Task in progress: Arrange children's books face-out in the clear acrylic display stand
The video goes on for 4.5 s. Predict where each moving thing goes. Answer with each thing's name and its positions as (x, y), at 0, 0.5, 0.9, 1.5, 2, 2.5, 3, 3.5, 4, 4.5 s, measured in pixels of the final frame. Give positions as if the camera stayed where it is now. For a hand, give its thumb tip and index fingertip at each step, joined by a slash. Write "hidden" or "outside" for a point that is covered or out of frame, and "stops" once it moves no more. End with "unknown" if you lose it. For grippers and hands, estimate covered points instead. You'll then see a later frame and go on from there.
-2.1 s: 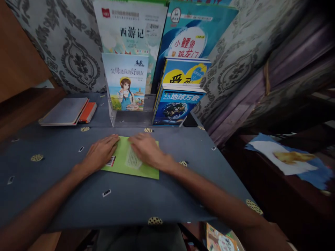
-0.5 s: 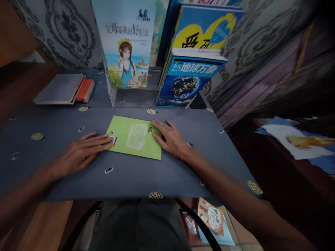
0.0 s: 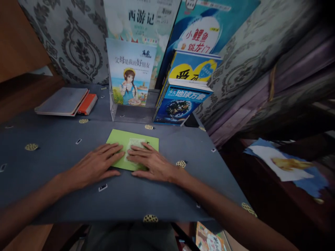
book with guitar-playing boy cover and green back: (132, 151) (135, 150) (132, 125) (115, 126) (112, 112) (125, 47) (126, 52) (129, 67) (131, 86) (133, 60)
left hand: (120, 172)/(126, 155) (130, 166)/(136, 154) (109, 127)/(114, 132) (93, 118)/(101, 123) (88, 99)/(99, 102) (89, 36)/(87, 62) (95, 44)/(95, 63) (100, 58)/(105, 68) (111, 82)/(114, 82) (105, 61)/(105, 57)
right hand: (132, 172)/(124, 161) (145, 147)/(140, 138) (164, 119)/(147, 128) (129, 135)/(127, 134) (131, 119)/(129, 114) (151, 67)/(150, 60) (149, 74)/(145, 68) (149, 83)/(148, 80) (146, 95)/(143, 93) (152, 74)/(150, 67)

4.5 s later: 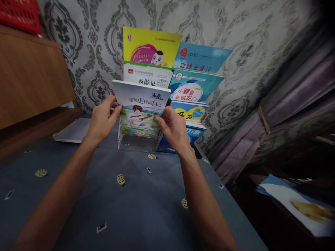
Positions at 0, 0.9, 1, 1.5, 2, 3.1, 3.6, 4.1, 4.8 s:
book with guitar-playing boy cover and green back: (140, 108) (139, 108) (139, 106) (141, 113) (142, 112) (139, 116) stops
left hand: (120, 108)/(121, 105) (119, 106)/(122, 102) (119, 106)/(121, 102) (122, 109)/(125, 106) (122, 109)/(125, 109) (122, 114)/(123, 115) stops
right hand: (154, 117)/(153, 113) (152, 117)/(152, 115) (153, 116)/(153, 116) (154, 118)/(155, 118) (155, 116)/(153, 113) (152, 123)/(150, 120) (152, 123)/(151, 120) (151, 122)/(151, 117) (147, 120)/(148, 108)

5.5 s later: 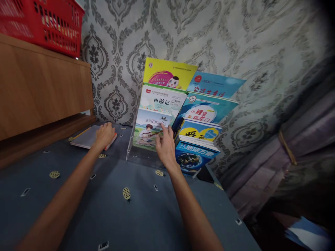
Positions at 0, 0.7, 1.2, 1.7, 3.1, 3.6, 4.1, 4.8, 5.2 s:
grey notebook: (88, 137) (89, 138) (87, 144) (88, 160) (125, 199) (124, 200) (126, 203) (136, 184) (138, 203)
left hand: (114, 128)/(113, 128) (99, 150)/(95, 146) (87, 154)/(93, 151) (76, 179)/(92, 167) (125, 188)/(130, 187) (119, 178)/(120, 179) (126, 190)/(119, 180) (126, 171)/(120, 172) (116, 191)/(120, 194)
right hand: (159, 136)/(160, 125) (157, 138)/(158, 127) (158, 146)/(157, 132) (142, 171)/(135, 163) (136, 197)/(133, 183) (147, 195)/(141, 188) (149, 193)/(143, 185) (153, 186)/(150, 179) (162, 220)/(153, 213)

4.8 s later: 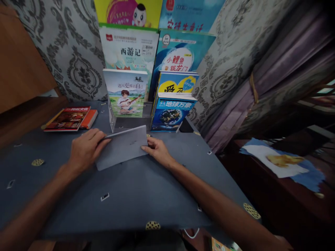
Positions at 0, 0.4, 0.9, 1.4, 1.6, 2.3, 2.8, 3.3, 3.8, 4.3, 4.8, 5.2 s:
grey notebook: (122, 147) (128, 161) (120, 171) (122, 171) (122, 170) (121, 167) (122, 168) (121, 169) (120, 170) stops
left hand: (109, 139)/(105, 142) (105, 158)/(111, 159) (98, 162)/(111, 157) (106, 160)/(112, 155) (109, 158)/(112, 151) (130, 194)/(143, 188) (126, 193)/(137, 184) (98, 166)/(106, 158) (87, 204)/(106, 197) (84, 212)/(105, 204) (85, 212)/(104, 204) (87, 207)/(106, 200)
right hand: (140, 145)/(137, 142) (151, 166)/(143, 164) (111, 181)/(110, 172) (130, 156)/(126, 147) (130, 157)/(127, 147) (131, 155)/(127, 147) (130, 156)/(126, 147) (130, 156)/(127, 147) (131, 156)/(127, 146) (102, 181)/(96, 171) (128, 171)/(124, 157) (136, 211)/(128, 188)

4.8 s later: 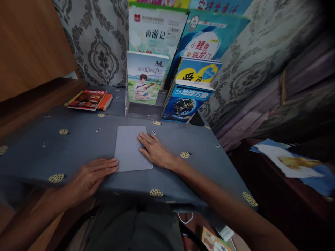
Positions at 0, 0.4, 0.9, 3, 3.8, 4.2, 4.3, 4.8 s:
grey notebook: (133, 147) (132, 148) (132, 149) (134, 112) (135, 101) (143, 60) (145, 56) (145, 65)
left hand: (104, 172)/(120, 168) (105, 169)/(120, 166) (120, 149)/(131, 151) (124, 115)/(128, 112) (122, 96)/(122, 98) (123, 64)/(124, 63) (124, 60)/(125, 59) (127, 68)/(127, 67)
right hand: (139, 149)/(136, 138) (144, 180)/(138, 162) (143, 180)/(138, 162) (144, 122)/(143, 117) (149, 103)/(147, 106) (161, 71)/(160, 74) (165, 65)/(163, 69) (162, 71)/(161, 75)

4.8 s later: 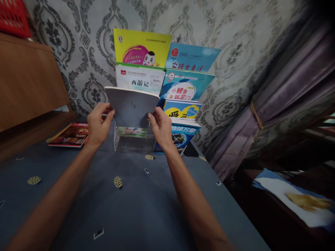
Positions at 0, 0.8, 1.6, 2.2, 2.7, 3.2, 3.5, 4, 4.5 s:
grey notebook: (131, 108) (133, 113) (132, 118) stops
left hand: (113, 111)/(114, 110) (115, 115)/(117, 114) (117, 119)/(116, 116) (117, 121)/(118, 120) (117, 121)/(118, 120) (110, 121)/(116, 117) (104, 119)/(110, 114) (91, 133)/(88, 133) (89, 136)/(88, 136)
right hand: (148, 113)/(147, 117) (148, 117)/(147, 119) (146, 123)/(146, 119) (150, 125)/(146, 117) (148, 123)/(146, 118) (148, 122)/(146, 113) (151, 118)/(150, 106) (154, 111)/(151, 96) (113, 155)/(102, 150)

